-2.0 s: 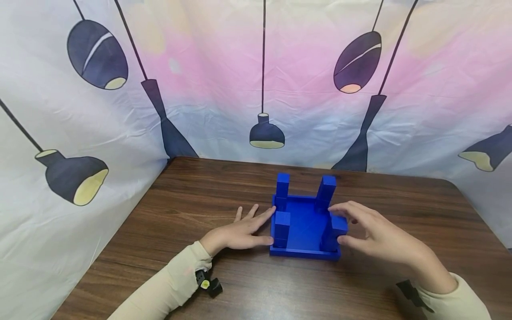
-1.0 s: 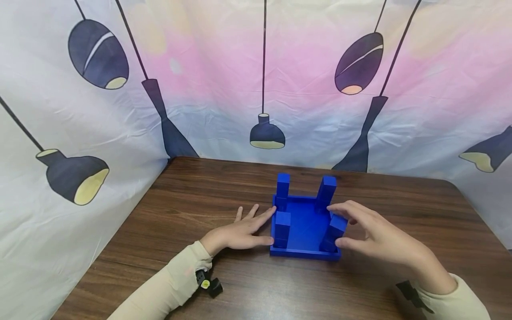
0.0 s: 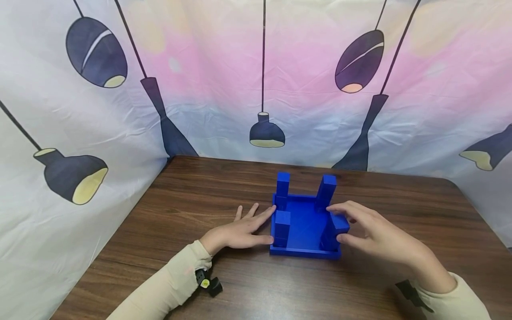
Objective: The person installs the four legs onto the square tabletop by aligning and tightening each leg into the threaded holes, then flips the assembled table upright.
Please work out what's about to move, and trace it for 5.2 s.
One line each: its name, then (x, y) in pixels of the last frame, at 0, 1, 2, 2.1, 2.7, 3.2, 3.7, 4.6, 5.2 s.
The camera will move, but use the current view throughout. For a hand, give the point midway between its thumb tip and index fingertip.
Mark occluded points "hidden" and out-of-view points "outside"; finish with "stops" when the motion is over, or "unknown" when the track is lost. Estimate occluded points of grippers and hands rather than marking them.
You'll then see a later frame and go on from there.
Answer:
right hand: (326, 225) (325, 229) (327, 225) (328, 225) (326, 222) (327, 227) (327, 230) (322, 238) (320, 234)

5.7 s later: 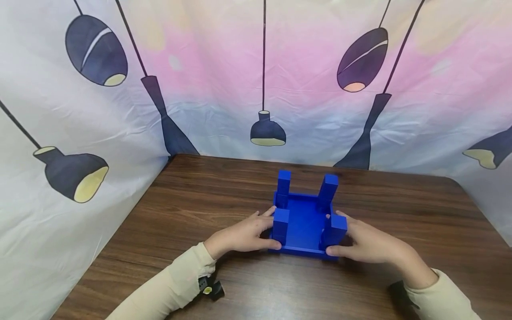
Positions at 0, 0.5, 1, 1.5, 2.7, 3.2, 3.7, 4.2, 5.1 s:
blue square tabletop with attached legs: (305, 226) (305, 227) (303, 230) (303, 235) (307, 244) (309, 244) (308, 240) stops
blue square table leg: (334, 232) (334, 233) (334, 229) (335, 229) (340, 216) (338, 209) (334, 200) stops
left hand: (278, 238) (277, 234) (273, 230) (271, 232) (260, 229) (264, 226) (272, 214) (273, 213) (268, 211)
right hand: (319, 236) (320, 236) (322, 244) (319, 245) (326, 231) (342, 229) (327, 213) (327, 211) (343, 209)

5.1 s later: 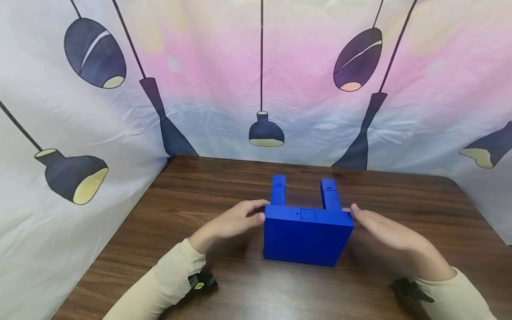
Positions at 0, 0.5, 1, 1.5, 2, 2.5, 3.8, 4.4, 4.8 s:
blue square tabletop with attached legs: (306, 236) (306, 236) (306, 236) (306, 236) (307, 235) (307, 234) (308, 228) (308, 225) (308, 223)
blue square table leg: (331, 196) (331, 196) (331, 196) (331, 195) (331, 194) (332, 193) (331, 183) hidden hidden
left hand: (265, 209) (268, 206) (267, 213) (267, 215) (272, 218) (273, 242) (271, 228) (270, 222) (270, 217)
right hand: (341, 207) (334, 205) (332, 215) (330, 217) (324, 220) (320, 238) (328, 227) (329, 217) (330, 211)

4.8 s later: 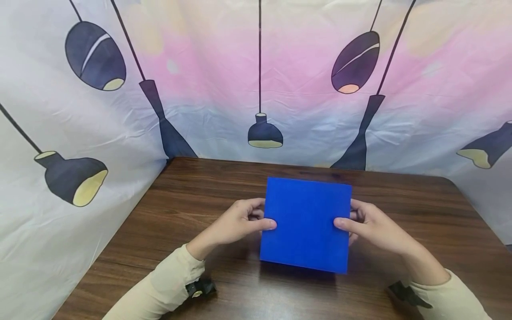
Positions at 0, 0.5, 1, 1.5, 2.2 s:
blue square tabletop with attached legs: (306, 224) (306, 216) (306, 208) stops
left hand: (269, 219) (266, 206) (264, 201) (262, 199) (273, 202)
right hand: (328, 212) (329, 206) (327, 205) (328, 204) (326, 200)

